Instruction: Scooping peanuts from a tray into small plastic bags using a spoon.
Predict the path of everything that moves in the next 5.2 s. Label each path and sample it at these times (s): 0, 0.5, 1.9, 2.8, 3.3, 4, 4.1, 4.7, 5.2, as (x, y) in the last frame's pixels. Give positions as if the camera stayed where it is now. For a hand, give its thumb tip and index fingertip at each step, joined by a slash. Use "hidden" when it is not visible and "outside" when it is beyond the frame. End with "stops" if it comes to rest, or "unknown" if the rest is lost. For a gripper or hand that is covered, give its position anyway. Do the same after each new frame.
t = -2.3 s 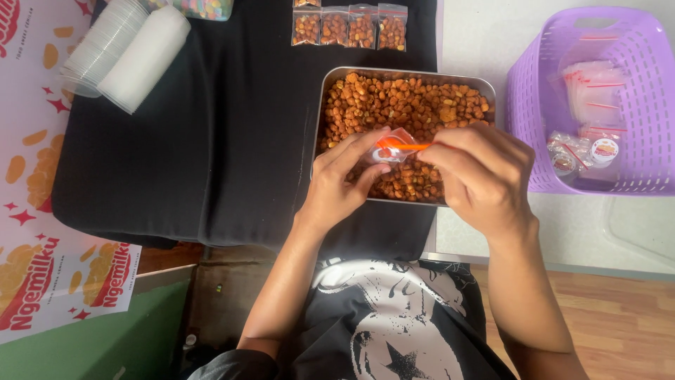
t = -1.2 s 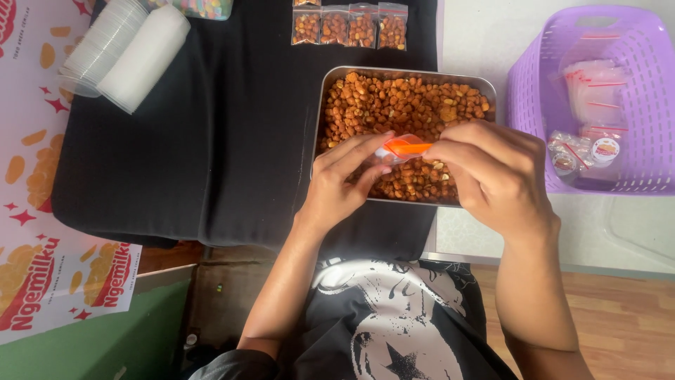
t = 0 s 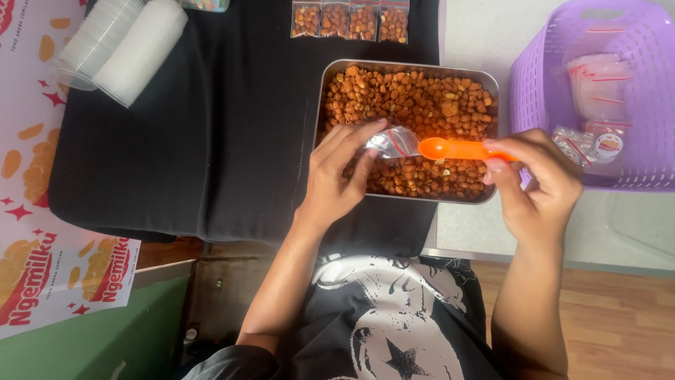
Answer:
orange plastic spoon: (465, 150) (481, 168) (459, 175) (449, 169) (431, 174) (438, 165) (441, 162) (423, 167) (406, 163)
small clear zip bag: (390, 144) (384, 147) (381, 158) (382, 159) (382, 159) (383, 158) (384, 159) (383, 165) (387, 166)
left hand: (376, 147)/(382, 124) (392, 169)/(381, 123) (403, 190)/(384, 129) (400, 199)/(389, 130) (399, 202)/(391, 129) (409, 193)/(392, 127) (409, 194)/(393, 127) (412, 197)/(398, 134) (409, 193)/(399, 133)
right hand: (494, 155)/(488, 144) (500, 173)/(494, 164) (462, 185)/(463, 166) (449, 178)/(458, 169) (432, 180)/(436, 173) (438, 173)/(443, 161) (444, 170)/(446, 157) (428, 174)/(428, 154) (420, 167)/(410, 159)

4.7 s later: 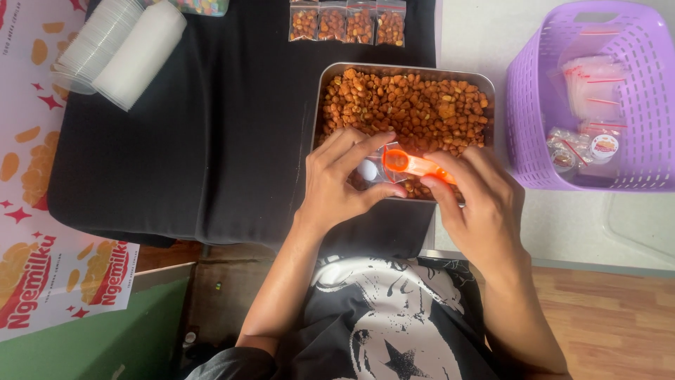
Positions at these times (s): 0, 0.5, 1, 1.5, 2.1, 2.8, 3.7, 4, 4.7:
orange plastic spoon: (420, 167) (403, 163) (473, 135) (477, 145) (439, 144) (429, 148) (441, 143) (426, 155) (411, 157)
small clear zip bag: (380, 166) (384, 166) (361, 141) (364, 144) (366, 147) (367, 148) (374, 149) (375, 154) (382, 160)
left hand: (409, 197)/(395, 135) (406, 193)/(396, 134) (377, 162)/(366, 116) (383, 167)/(368, 121) (387, 171)/(372, 120) (389, 171)/(373, 121) (397, 173)/(378, 125) (401, 176)/(383, 125) (404, 181)/(393, 131)
right hand: (424, 174)/(424, 154) (417, 167)/(407, 159) (484, 143)/(483, 129) (486, 156)/(487, 140) (438, 153)/(444, 145) (423, 154)/(430, 145) (446, 152)/(447, 137) (430, 161)/(432, 145) (417, 161)/(414, 146)

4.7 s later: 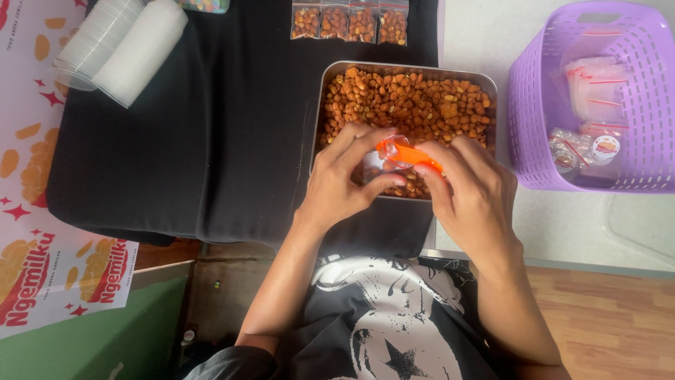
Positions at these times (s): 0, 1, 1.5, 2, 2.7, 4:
orange plastic spoon: (415, 156) (460, 143) (483, 152) (484, 152) (483, 153) (469, 134)
small clear zip bag: (385, 159) (376, 133) (352, 120) (341, 113) (346, 120) (343, 120)
left hand: (407, 181)/(396, 130) (385, 155)/(368, 106) (370, 144)/(356, 121) (358, 136)/(346, 103) (364, 142)/(348, 112) (348, 136)/(336, 92)
right hand: (421, 160)/(417, 146) (465, 146)/(463, 135) (490, 158)/(492, 148) (493, 157)/(494, 148) (492, 159)/(490, 149) (494, 149)/(481, 128)

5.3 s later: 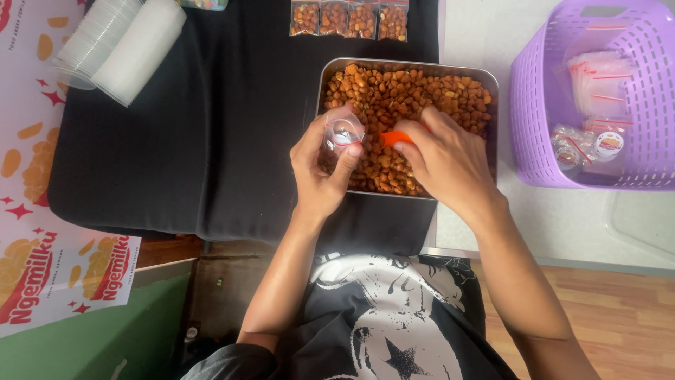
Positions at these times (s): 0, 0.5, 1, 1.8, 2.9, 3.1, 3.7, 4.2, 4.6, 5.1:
orange plastic spoon: (401, 137) (414, 124) (419, 126) (402, 133) (451, 154) (450, 176) (452, 184) stops
small clear zip bag: (343, 135) (347, 136) (360, 145) (364, 150) (376, 148) (405, 170) (426, 155) (423, 160) (423, 161) (423, 154)
left hand: (359, 141)/(350, 108) (367, 147)/(352, 108) (380, 155)/(366, 115) (390, 165)/(375, 115) (404, 175)/(381, 112) (427, 202)/(413, 130) (413, 176)/(411, 156) (418, 180)/(412, 166) (407, 169)/(414, 163) (417, 175)/(415, 149)
right hand: (400, 143)/(399, 135) (422, 130)/(421, 121) (435, 128)/(433, 114) (408, 129)/(407, 120) (417, 169)/(434, 141) (402, 166)/(414, 162) (413, 172)/(421, 165) (416, 178)/(419, 172) (419, 173)/(423, 166) (417, 173)/(424, 168)

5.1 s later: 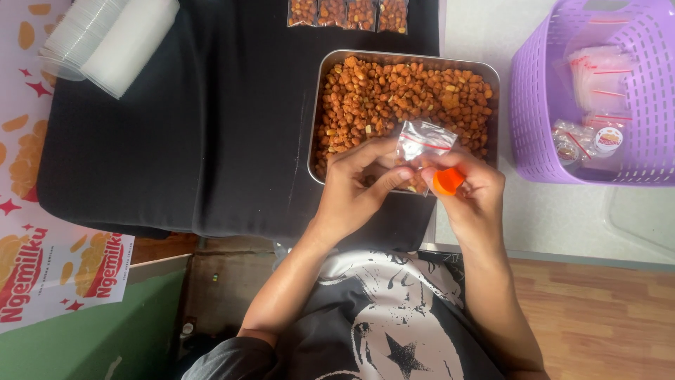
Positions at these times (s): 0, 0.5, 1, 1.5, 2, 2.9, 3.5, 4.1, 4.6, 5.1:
orange plastic spoon: (448, 180) (448, 183) (437, 178) (442, 155) (432, 163) (402, 82) (376, 97) (377, 93) (400, 85) (394, 99)
small clear zip bag: (424, 150) (420, 143) (407, 141) (322, 101) (323, 100) (321, 105) (323, 114) (322, 116) (329, 119) (332, 123)
left hand: (418, 172)/(417, 144) (420, 178)/(412, 140) (411, 169)/(404, 139) (332, 118)/(322, 98) (331, 117)/(320, 94) (313, 120)/(309, 85) (338, 134)/(319, 96) (347, 134)/(321, 96) (351, 132)/(325, 94) (356, 137)/(331, 95)
right hand: (418, 169)/(425, 164) (417, 169)/(419, 171) (409, 180)/(415, 166) (440, 162)/(442, 147) (441, 174)/(438, 159) (415, 85)/(418, 75) (386, 100)/(387, 86) (390, 99)/(392, 87) (419, 90)/(420, 78) (413, 103)/(415, 84)

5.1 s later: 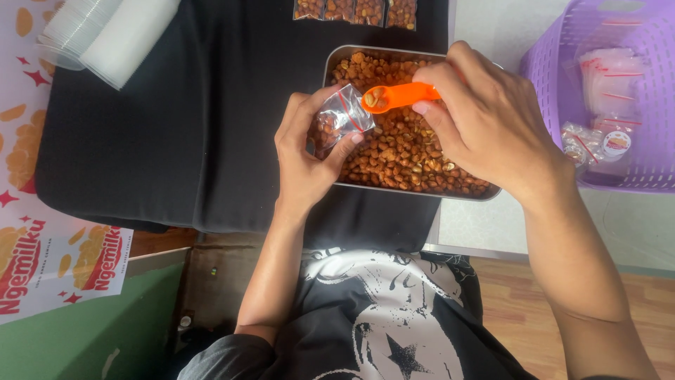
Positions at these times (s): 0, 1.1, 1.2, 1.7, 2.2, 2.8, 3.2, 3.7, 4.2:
orange plastic spoon: (404, 95) (419, 63) (423, 65) (420, 119) (449, 67) (397, 82) (396, 90) (392, 91) (410, 66)
small clear zip bag: (340, 118) (335, 108) (331, 103) (326, 110) (309, 106) (308, 98) (311, 91) (311, 91) (331, 97)
left hand: (363, 134)/(338, 90) (348, 128)/(330, 91) (338, 122)/(324, 90) (325, 115)/(328, 108) (305, 108)/(316, 101) (303, 107)/(313, 86) (311, 109)/(313, 82) (315, 111)/(315, 81) (339, 121)/(329, 81)
right hand: (423, 99)/(425, 81) (439, 71)/(444, 52) (445, 74)/(447, 55) (440, 123)/(434, 109) (472, 78)/(470, 59) (422, 90)/(415, 70) (409, 96)/(408, 80) (407, 96)/(405, 85) (429, 74)/(425, 63)

